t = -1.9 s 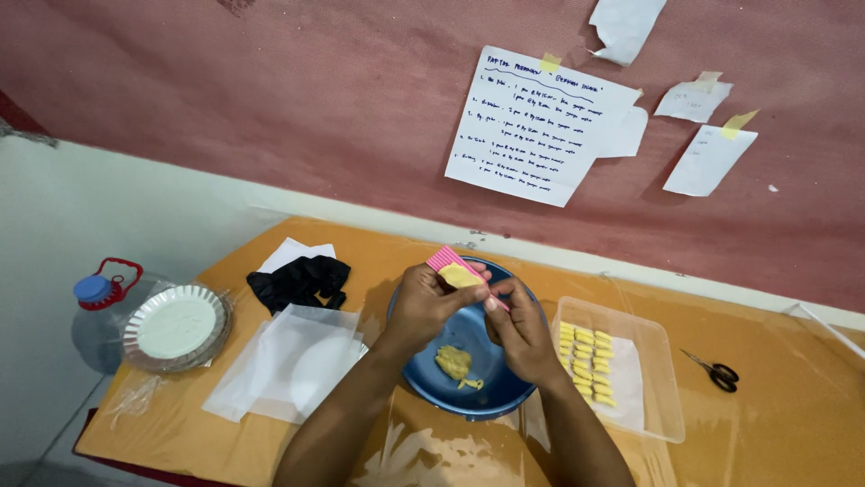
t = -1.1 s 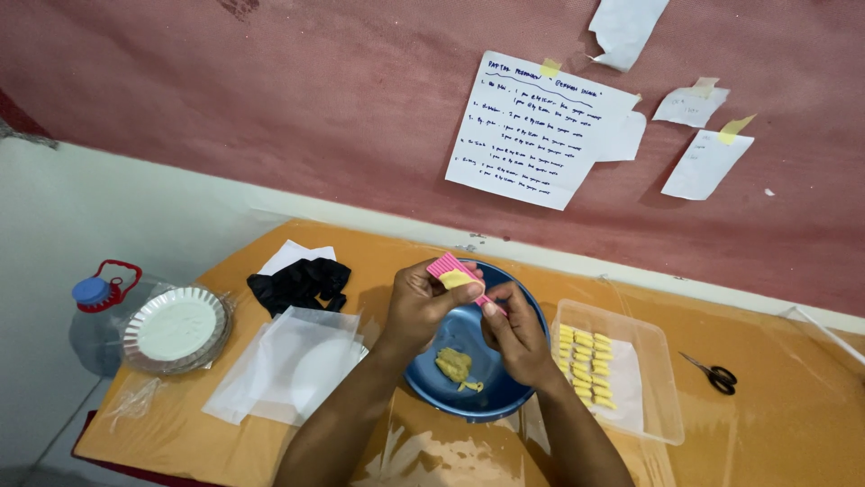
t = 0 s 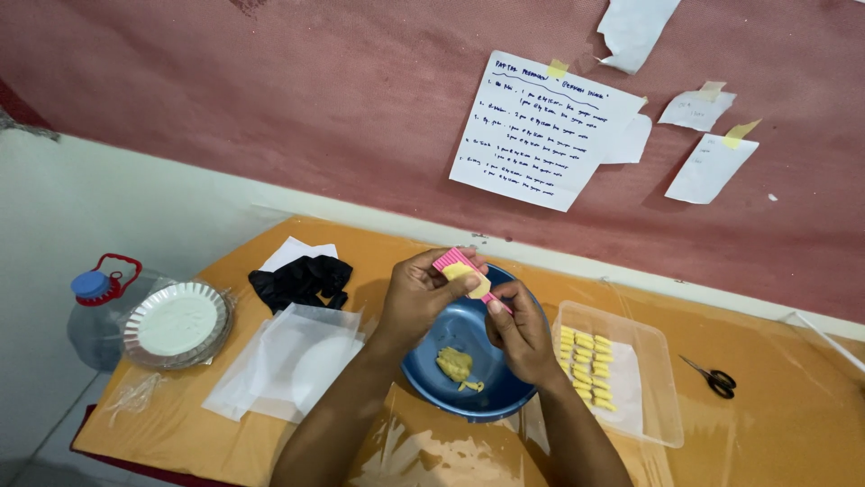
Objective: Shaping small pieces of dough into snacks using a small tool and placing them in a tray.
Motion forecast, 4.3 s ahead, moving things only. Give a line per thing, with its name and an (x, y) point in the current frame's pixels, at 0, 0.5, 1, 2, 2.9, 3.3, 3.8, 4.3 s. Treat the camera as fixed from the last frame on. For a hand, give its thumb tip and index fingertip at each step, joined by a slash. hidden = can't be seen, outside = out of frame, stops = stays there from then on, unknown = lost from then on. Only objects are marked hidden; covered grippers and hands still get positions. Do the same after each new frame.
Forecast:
pink ridged plastic paddle: (468, 276) (467, 274) (460, 282) (463, 280) (468, 279) (466, 275) (452, 281) (476, 315)
small yellow dough piece: (468, 277) (467, 275) (462, 283) (461, 278) (464, 276) (462, 272) (459, 269) (484, 315)
left hand: (486, 281)/(475, 248) (483, 283)/(473, 246) (469, 270)/(462, 255) (466, 270)/(460, 255) (453, 257)/(448, 258) (452, 253)/(454, 256) (460, 274)/(463, 280) (473, 316)/(484, 315)
right hand: (497, 302)/(485, 305) (496, 302)/(485, 303) (487, 307)/(475, 309) (488, 306)/(475, 307) (491, 303)/(477, 304) (492, 302)/(478, 300) (509, 291)/(502, 281) (498, 298)/(499, 317)

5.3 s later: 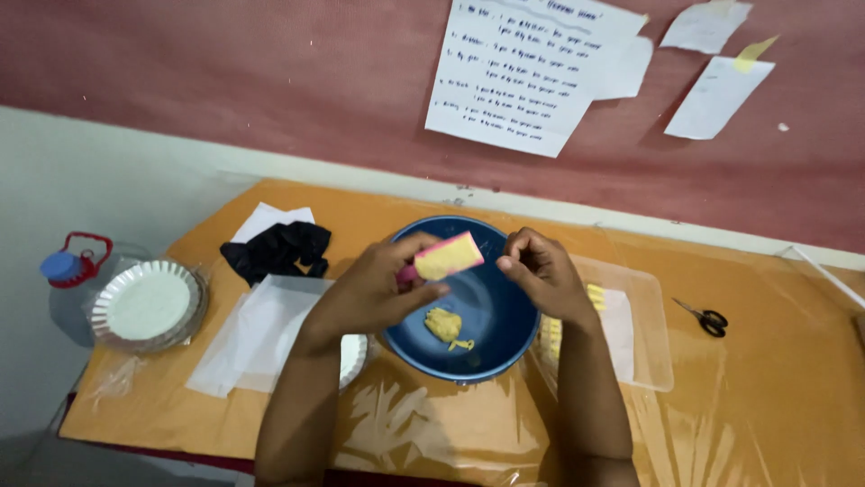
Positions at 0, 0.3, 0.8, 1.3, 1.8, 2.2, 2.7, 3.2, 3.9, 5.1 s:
pink ridged plastic paddle: (441, 260) (432, 247) (443, 240) (475, 228) (482, 240) (481, 240) (477, 239) (475, 241) (474, 242) (460, 245)
small yellow dough piece: (449, 257) (437, 246) (450, 236) (481, 225) (491, 236) (490, 237) (486, 236) (489, 235) (489, 236) (479, 239)
left hand: (439, 289)/(447, 257) (433, 272)/(440, 244) (431, 266)/(443, 220) (446, 248)/(461, 230) (440, 268)/(471, 238) (440, 272)/(470, 239) (446, 266)/(474, 230) (439, 273)/(469, 235) (437, 274)/(467, 239) (422, 270)/(453, 240)
right hand: (500, 253)/(515, 267) (474, 288)/(487, 298) (493, 252)/(483, 228) (487, 246)/(526, 184) (459, 252)/(531, 183) (451, 261)/(514, 186) (449, 262)/(512, 184) (468, 238)/(523, 171) (456, 247)/(527, 179) (460, 249)/(527, 178)

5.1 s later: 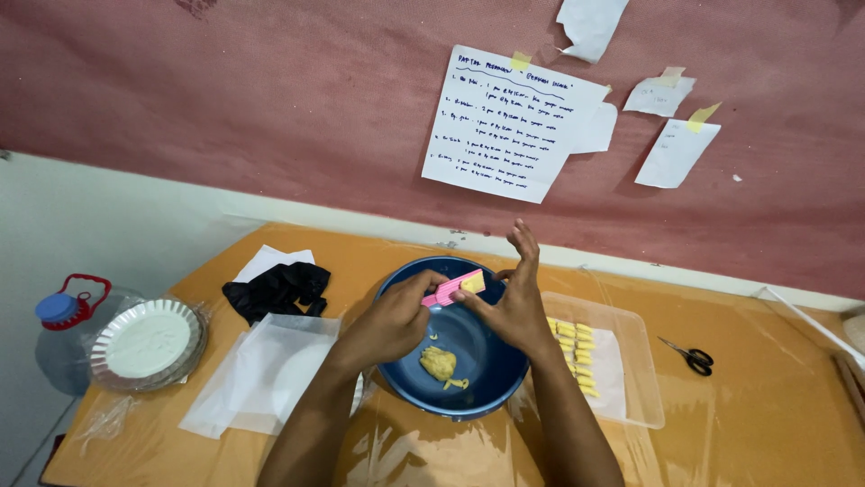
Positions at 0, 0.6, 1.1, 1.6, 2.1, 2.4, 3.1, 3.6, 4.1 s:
pink ridged plastic paddle: (456, 288) (449, 286) (448, 279) (448, 280) (447, 280) (444, 276) (448, 281) (452, 278) (452, 269)
small yellow dough piece: (473, 283) (472, 278) (469, 272) (482, 267) (608, 221) (604, 292) hidden hidden (598, 331)
left hand: (420, 311)/(448, 283) (414, 307)/(443, 279) (415, 302)/(441, 274) (416, 304)/(444, 275) (410, 303)/(441, 269) (404, 300)/(437, 269) (404, 304)/(443, 273) (418, 299)/(446, 269) (444, 291)/(448, 275)
right hand: (455, 292)/(515, 228) (473, 280)/(497, 242) (460, 284)/(479, 274) (474, 274)/(477, 264) (611, 227)/(603, 219) (604, 304)/(607, 290) (613, 332)/(608, 330) (608, 333)/(603, 328) (466, 365)/(448, 342)

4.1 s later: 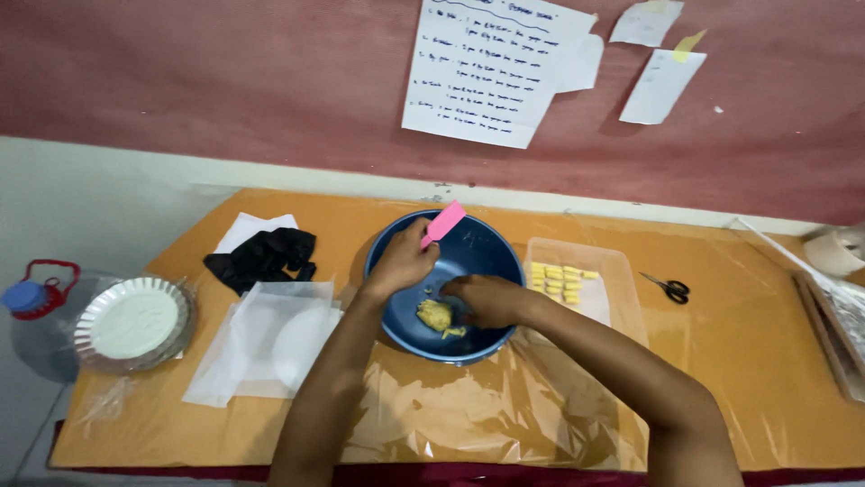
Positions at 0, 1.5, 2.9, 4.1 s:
large yellow dough lump: (434, 315) (430, 316) (433, 301) (436, 275)
left hand: (435, 247)/(438, 231) (438, 252)/(439, 239) (439, 250)/(439, 235) (448, 248)/(426, 247)
right hand: (463, 317)/(442, 297) (439, 335)/(419, 297) (442, 288)/(441, 285) (455, 275)/(444, 269)

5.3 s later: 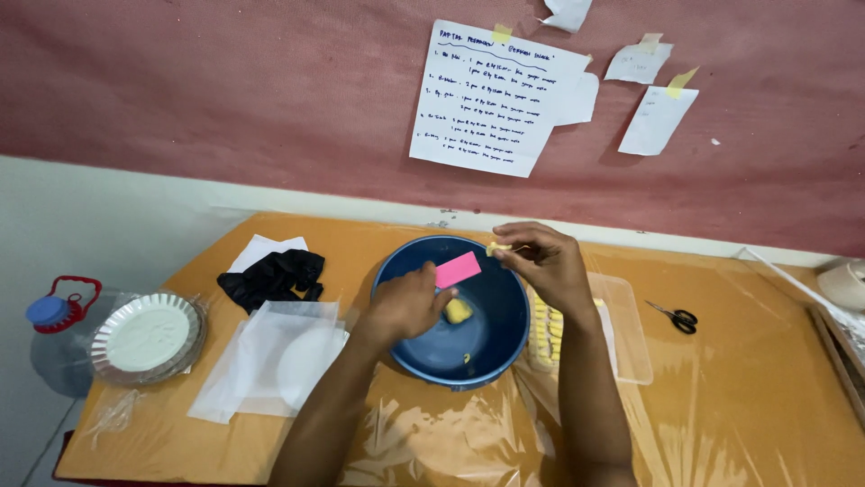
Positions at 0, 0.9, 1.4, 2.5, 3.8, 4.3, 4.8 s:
pink ridged plastic paddle: (451, 272) (462, 256) (465, 264) (476, 274) (477, 270) stops
small yellow dough piece: (497, 248) (466, 257) (476, 265) (469, 282) (477, 272) stops
left hand: (454, 292)/(430, 285) (459, 287)/(441, 273) (461, 260)/(443, 286) (452, 261)/(442, 300) (450, 293)/(457, 259) (451, 292)/(463, 262) (454, 294)/(465, 262)
right hand: (495, 256)/(499, 241) (473, 258)/(467, 255) (477, 268)/(478, 245) (471, 272)/(466, 295) (489, 267)/(475, 292) (470, 277)/(470, 297) (466, 276)/(466, 296)

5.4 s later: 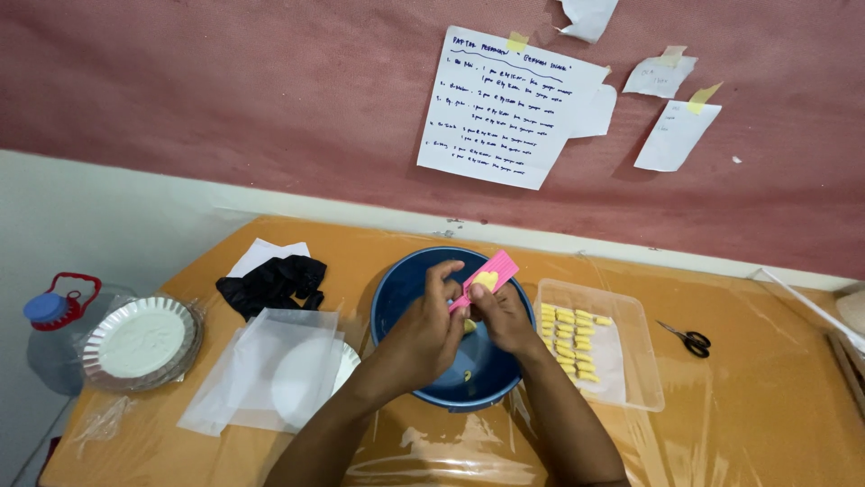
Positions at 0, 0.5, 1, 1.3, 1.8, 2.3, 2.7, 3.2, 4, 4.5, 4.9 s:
pink ridged plastic paddle: (484, 281) (486, 280) (491, 285) (490, 269) (471, 295) (458, 275) (455, 279) (453, 281) (450, 282) (444, 289) (452, 283)
small yellow dough piece: (484, 281) (482, 285) (491, 285) (486, 271) (471, 291) (460, 273) (456, 277) (454, 279) (453, 282) (448, 289) (455, 283)
left hand: (457, 312)/(463, 266) (459, 312)/(463, 262) (465, 311)/(469, 264) (465, 298)/(463, 251) (475, 306)/(472, 262) (476, 287)/(463, 262) (469, 283)/(459, 269) (472, 290)/(466, 271) (468, 284)/(460, 255) stops
right hand: (475, 285)/(466, 314) (487, 281)/(473, 308) (473, 285)/(471, 309) (478, 282)/(471, 291) (466, 314)/(470, 302) (464, 293)/(460, 301) (460, 297)/(456, 305) (462, 301)/(455, 308) (461, 301)/(453, 305) (454, 308)/(449, 313) (463, 303)/(456, 305)

